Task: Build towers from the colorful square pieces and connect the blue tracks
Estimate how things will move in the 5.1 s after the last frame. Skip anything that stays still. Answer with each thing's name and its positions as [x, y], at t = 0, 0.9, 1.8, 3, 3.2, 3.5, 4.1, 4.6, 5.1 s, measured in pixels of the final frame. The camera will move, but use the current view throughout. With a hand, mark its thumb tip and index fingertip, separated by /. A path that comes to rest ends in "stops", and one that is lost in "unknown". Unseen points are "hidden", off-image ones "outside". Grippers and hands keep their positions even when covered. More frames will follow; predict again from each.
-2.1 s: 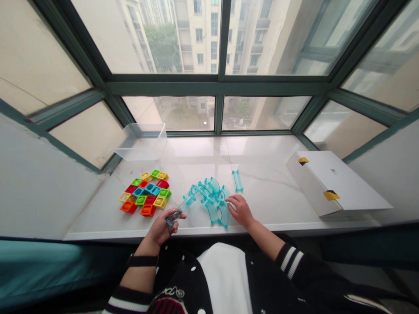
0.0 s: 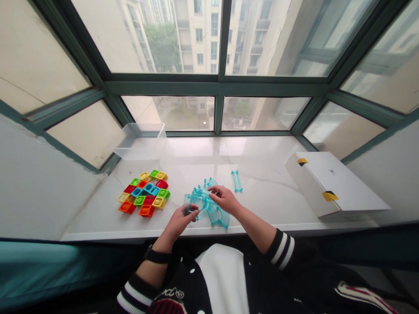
straight translucent blue track: [189, 207] [219, 200] [211, 203] [207, 202] [211, 201] [221, 196] [240, 183] [238, 179] [237, 179]
curved translucent blue track: [207, 188] [242, 188] [253, 179] stops
left hand: [200, 212]/[197, 208] [229, 198]/[226, 198] [215, 196]/[215, 195] [206, 193]/[214, 194] [210, 194]/[214, 195] [221, 190]/[221, 192] [239, 196]/[237, 190] [242, 195]/[239, 187] [242, 193]/[238, 185]
right hand: [210, 195]/[208, 192] [246, 200]/[243, 199] [254, 189]/[252, 188] [258, 188]/[256, 185] [256, 190]/[254, 186] [229, 211]/[224, 202] [247, 197]/[245, 195] [245, 189]/[242, 187] [241, 187]/[238, 185]

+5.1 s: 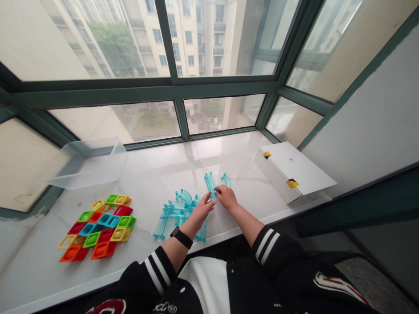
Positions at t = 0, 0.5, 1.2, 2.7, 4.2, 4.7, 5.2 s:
left hand: [216, 200]/[212, 191] [216, 201]/[211, 191] [216, 201]/[211, 192] [215, 200]/[210, 192] [162, 215]/[162, 207] [150, 230]/[150, 224] [181, 236]/[183, 226]
right hand: [216, 192]/[213, 191] [216, 192]/[212, 191] [215, 193]/[213, 191] [217, 200]/[215, 192] [221, 200]/[220, 192] [221, 208]/[221, 204] [207, 237]/[205, 234]

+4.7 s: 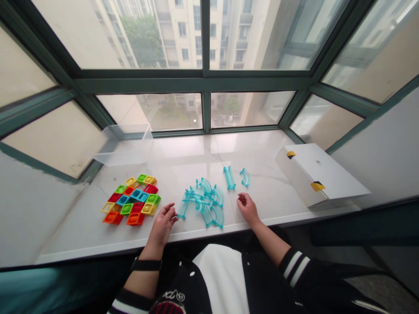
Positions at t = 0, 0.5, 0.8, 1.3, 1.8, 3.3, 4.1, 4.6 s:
curved translucent blue track: [218, 216] [218, 216] [219, 218] [222, 216] [226, 199] [249, 175] [246, 175] [246, 175]
left hand: [175, 208]/[174, 204] [201, 218]/[202, 211] [206, 226]/[208, 217] [206, 226]/[206, 216] [209, 220]/[210, 213] [251, 189]/[247, 180] [251, 189]/[241, 179] [251, 189]/[241, 178]
right hand: [238, 200]/[238, 196] [224, 224]/[221, 221] [222, 219]/[225, 222] [222, 217]/[227, 220] [229, 208]/[230, 206] [251, 187]/[249, 182] [247, 185]/[245, 181] [247, 185]/[245, 181]

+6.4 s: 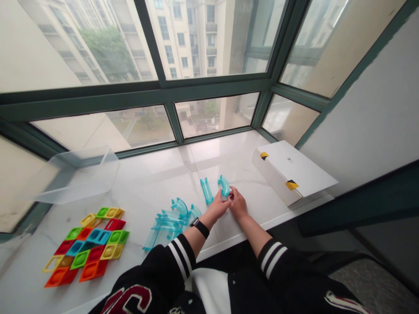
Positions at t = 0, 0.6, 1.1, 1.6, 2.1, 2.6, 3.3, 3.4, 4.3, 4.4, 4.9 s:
wavy translucent blue track: [170, 220] [170, 220] [170, 220] [170, 220] [170, 220] [171, 225] [171, 220] [170, 218] [162, 223] [165, 221] [207, 199]
wavy translucent blue track: [166, 224] [166, 224] [166, 224] [166, 224] [166, 224] [166, 224] [166, 224] [166, 227] [153, 227] [151, 229] [138, 239]
right hand: [229, 197]/[229, 188] [229, 198]/[230, 187] [230, 198]/[232, 187] [226, 217]/[222, 212] [191, 237]/[183, 223] [181, 234]/[176, 223] [182, 223]/[183, 219] [183, 222]/[183, 217] [182, 228]/[178, 226] [187, 225]/[182, 224] [222, 213]/[217, 204]

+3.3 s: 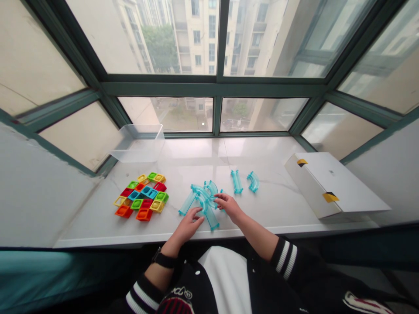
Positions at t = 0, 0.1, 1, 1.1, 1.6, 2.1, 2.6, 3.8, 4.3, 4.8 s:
wavy translucent blue track: [205, 194] [206, 192] [203, 192] [206, 191] [244, 183] [288, 176] [275, 182] [269, 182] stops
wavy translucent blue track: [200, 201] [198, 200] [190, 195] [188, 196] [180, 200] [176, 203] [179, 204] stops
left hand: [205, 218]/[203, 210] [202, 214]/[200, 208] [201, 202]/[197, 198] [198, 201]/[195, 198] [189, 202]/[188, 196] [186, 203]/[185, 199] [188, 203]/[187, 199] [191, 205]/[190, 200] stops
right hand: [214, 200]/[213, 197] [216, 198]/[214, 196] [218, 201]/[213, 199] [222, 200]/[217, 199] [256, 199]/[250, 191] [282, 195]/[279, 187] [276, 192]/[280, 189] [269, 192]/[274, 188] stops

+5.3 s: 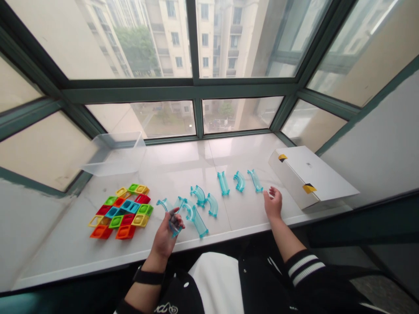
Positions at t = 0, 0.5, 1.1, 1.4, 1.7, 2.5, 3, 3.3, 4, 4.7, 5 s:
wavy translucent blue track: [169, 215] [176, 209] [187, 216] [191, 214] [212, 200] [262, 176] [256, 177] stops
left hand: [170, 211]/[178, 209] [181, 212]/[184, 206] [180, 212]/[185, 205] [181, 213]/[187, 206] [187, 219]/[189, 225] [187, 227]/[188, 230] stops
right hand: [264, 191]/[269, 187] [206, 221]/[204, 208] [201, 225]/[201, 211] [204, 223]/[203, 211] [221, 210]/[221, 200] [261, 183]/[267, 183] [255, 183]/[261, 183] [255, 185]/[261, 184] [256, 190]/[263, 182] stops

